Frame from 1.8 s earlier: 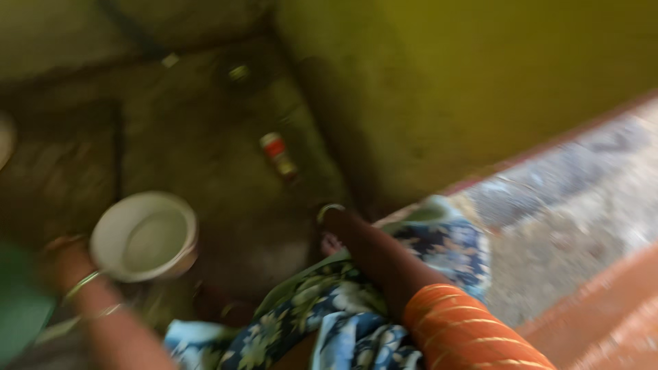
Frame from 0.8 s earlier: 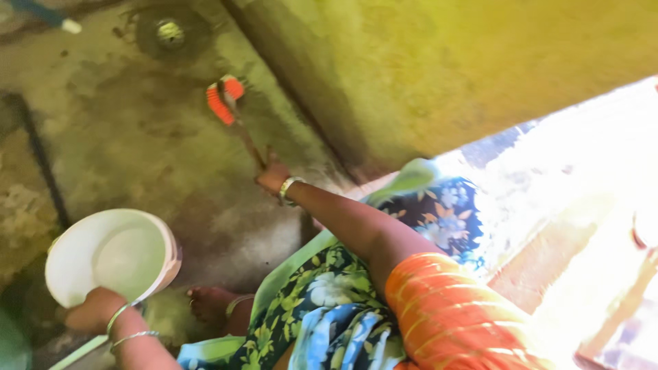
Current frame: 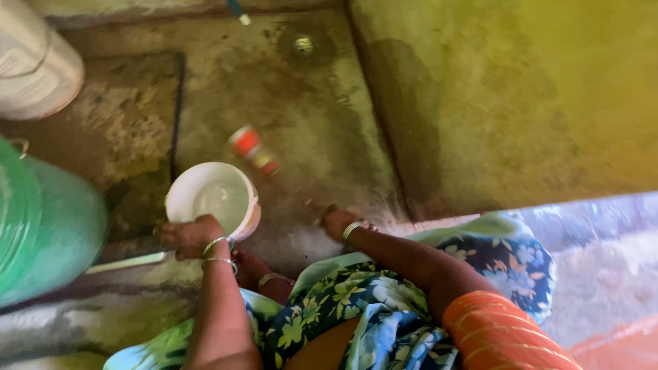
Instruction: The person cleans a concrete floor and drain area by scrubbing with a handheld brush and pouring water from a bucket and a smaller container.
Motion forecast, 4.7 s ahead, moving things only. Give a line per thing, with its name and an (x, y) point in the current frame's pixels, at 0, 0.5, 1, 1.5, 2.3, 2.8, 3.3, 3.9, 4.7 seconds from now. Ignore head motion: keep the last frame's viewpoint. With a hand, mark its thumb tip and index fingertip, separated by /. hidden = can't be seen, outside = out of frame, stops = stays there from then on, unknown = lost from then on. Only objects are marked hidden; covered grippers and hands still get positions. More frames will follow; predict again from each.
orange-bristled long-handled scrub brush: (272, 173) (285, 140) (357, 103) (249, 138) (283, 109) (240, 129) (331, 74) (330, 75) (321, 43)
left hand: (197, 219)/(160, 224) (195, 221)/(170, 208) (190, 222)/(171, 206) (230, 200)/(200, 182) (213, 211)/(182, 189) (212, 212)/(179, 191) (212, 213)/(181, 192) stops
right hand: (324, 223)/(317, 204) (315, 189)/(323, 190) (349, 151)/(354, 144) (313, 174)/(314, 172) (323, 151)/(329, 148) (293, 163)/(295, 156) (336, 112)/(342, 114) (342, 111)/(349, 112) (325, 108)/(336, 85)

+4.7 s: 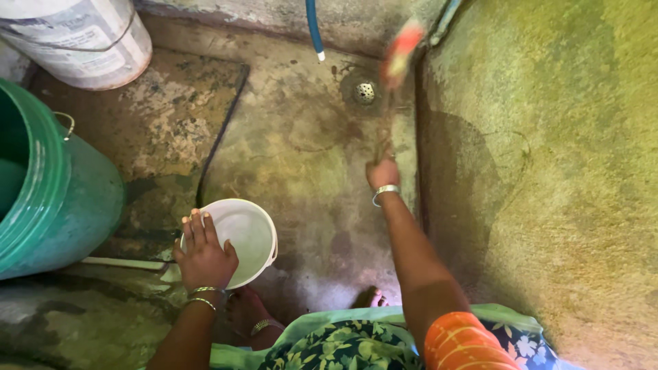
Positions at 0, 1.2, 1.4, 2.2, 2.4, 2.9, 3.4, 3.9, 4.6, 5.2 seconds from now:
orange-bristled long-handled scrub brush: (390, 95) (401, 112) (396, 127) (398, 106) (424, 67) (410, 90) (374, 113) (373, 131) (331, 153) (271, 169)
right hand: (372, 159)/(391, 139) (406, 164)/(406, 157) (391, 171)/(401, 166) (387, 153)/(399, 143) (387, 147)/(407, 134) (390, 150)/(408, 135) (374, 164)/(383, 147) (360, 186)/(373, 186) (356, 210)/(365, 212) (318, 216)/(321, 204)

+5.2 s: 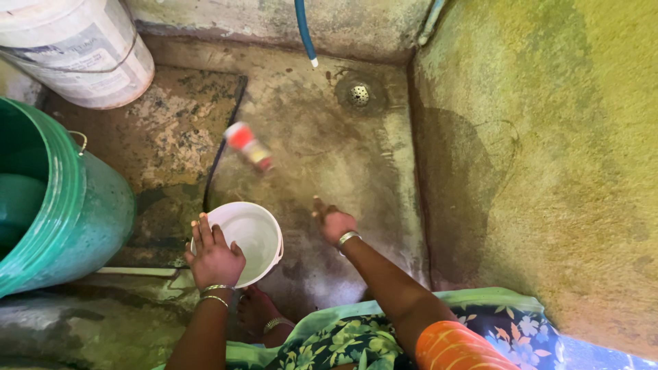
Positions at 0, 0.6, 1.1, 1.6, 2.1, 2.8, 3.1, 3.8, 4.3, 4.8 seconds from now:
orange-bristled long-handled scrub brush: (271, 173) (381, 137) (317, 141) (299, 121) (395, 101) (367, 91) (361, 107) (407, 166) (355, 211) (298, 244)
left hand: (233, 244)/(213, 225) (234, 243)/(219, 233) (234, 242)/(220, 237) (234, 242)/(221, 238) (240, 241)/(227, 236) (237, 241)/(225, 238) (236, 241)/(225, 237) (232, 249)/(218, 235) (269, 254)/(249, 253) (284, 287)/(266, 263)
right hand: (319, 215)/(321, 205) (375, 174)/(383, 184) (350, 179)/(355, 187) (327, 164)/(333, 167) (394, 135)/(397, 137) (370, 125)/(375, 127) (360, 144)/(374, 141) (398, 207)/(407, 203) (387, 255)/(389, 243) (351, 279)/(344, 253)

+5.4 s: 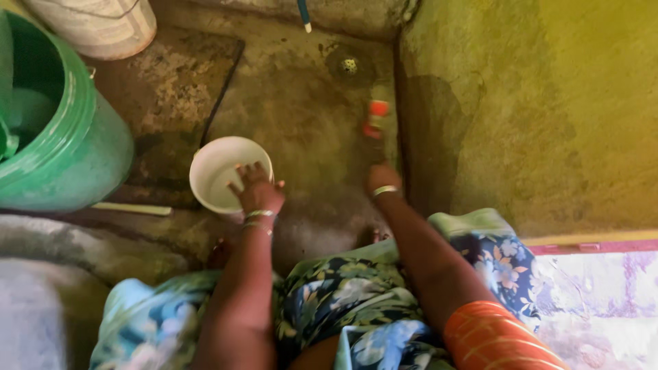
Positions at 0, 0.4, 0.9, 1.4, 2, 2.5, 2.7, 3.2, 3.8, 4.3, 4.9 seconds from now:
orange-bristled long-handled scrub brush: (375, 138) (273, 131) (316, 122) (388, 117) (321, 111) (275, 121) (280, 128) (299, 146) (394, 134) (380, 131) (395, 123)
left hand: (280, 182)/(255, 161) (274, 178)/(248, 165) (275, 178)/(254, 171) (272, 180)/(249, 165) (271, 180)/(250, 171) (273, 180)/(254, 177) (271, 181)/(253, 178) (269, 183)/(252, 182) (271, 193)/(255, 190) stops
right hand: (371, 176)/(371, 174) (319, 178)/(314, 170) (342, 174)/(341, 170) (376, 160)/(376, 161) (345, 156)/(345, 155) (317, 164)/(310, 155) (327, 169)/(320, 159) (340, 200)/(330, 187) (412, 162)/(414, 160) (404, 171)/(404, 170) (403, 149)/(404, 149)

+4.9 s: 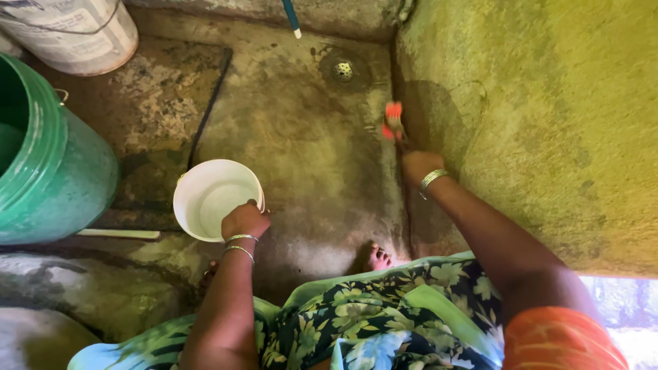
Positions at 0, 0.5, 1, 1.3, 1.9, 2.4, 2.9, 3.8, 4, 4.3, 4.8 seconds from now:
orange-bristled long-handled scrub brush: (400, 138) (372, 134) (357, 143) (344, 168) (397, 127) (266, 156) (379, 125) (324, 125) (247, 159) (356, 120) (265, 153)
left hand: (268, 212)/(254, 211) (268, 210)/(249, 183) (274, 214)/(262, 179) (273, 214)/(260, 179) (273, 211)/(260, 176) (262, 210)/(259, 179) (264, 211)/(260, 182) (270, 212)/(264, 185) (270, 212)/(263, 186) (266, 211)/(263, 190) (266, 211)/(263, 196)
right hand: (408, 166)/(409, 165) (394, 180)/(393, 176) (380, 191)/(381, 192) (363, 203)/(363, 201) (406, 163)/(410, 144) (311, 203)/(308, 187) (362, 178)/(372, 160) (337, 165)/(338, 172) (297, 196)/(295, 186) (360, 165)/(370, 167) (299, 200)/(299, 181)

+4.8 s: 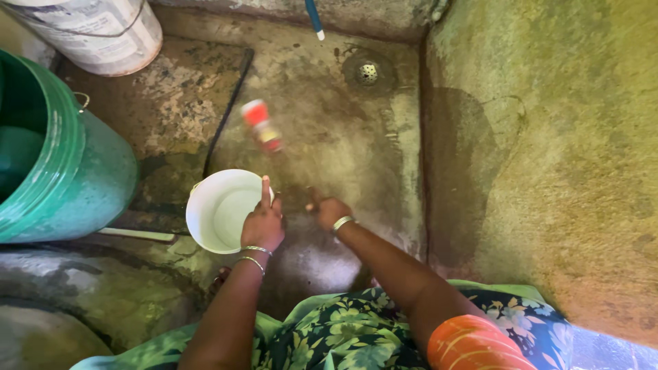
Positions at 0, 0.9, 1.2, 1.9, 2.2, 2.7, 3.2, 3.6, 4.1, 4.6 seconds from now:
orange-bristled long-handled scrub brush: (280, 156) (329, 179) (335, 155) (263, 173) (347, 138) (265, 169) (350, 136) (273, 166) (280, 162) (290, 149)
small white plastic bucket: (230, 211) (230, 211) (230, 211) (230, 211) (230, 211) (230, 211) (230, 211) (253, 234) (246, 252) (246, 244)
left hand: (278, 219)/(275, 202) (274, 220)/(275, 208) (274, 223)/(275, 206) (273, 222)/(275, 204) (274, 223)/(274, 206) (272, 224)/(273, 208) (272, 228)/(278, 211) (308, 233)/(303, 223) (298, 217)/(280, 198) (293, 213)/(278, 202)
right hand: (312, 206)/(313, 186) (308, 240)/(324, 222) (340, 211)/(349, 203) (309, 231)/(312, 227) (360, 186)/(362, 185) (325, 204)/(325, 196) (367, 184)/(369, 182) (318, 192)/(322, 172) (329, 190)/(322, 179) (324, 177)/(319, 167)

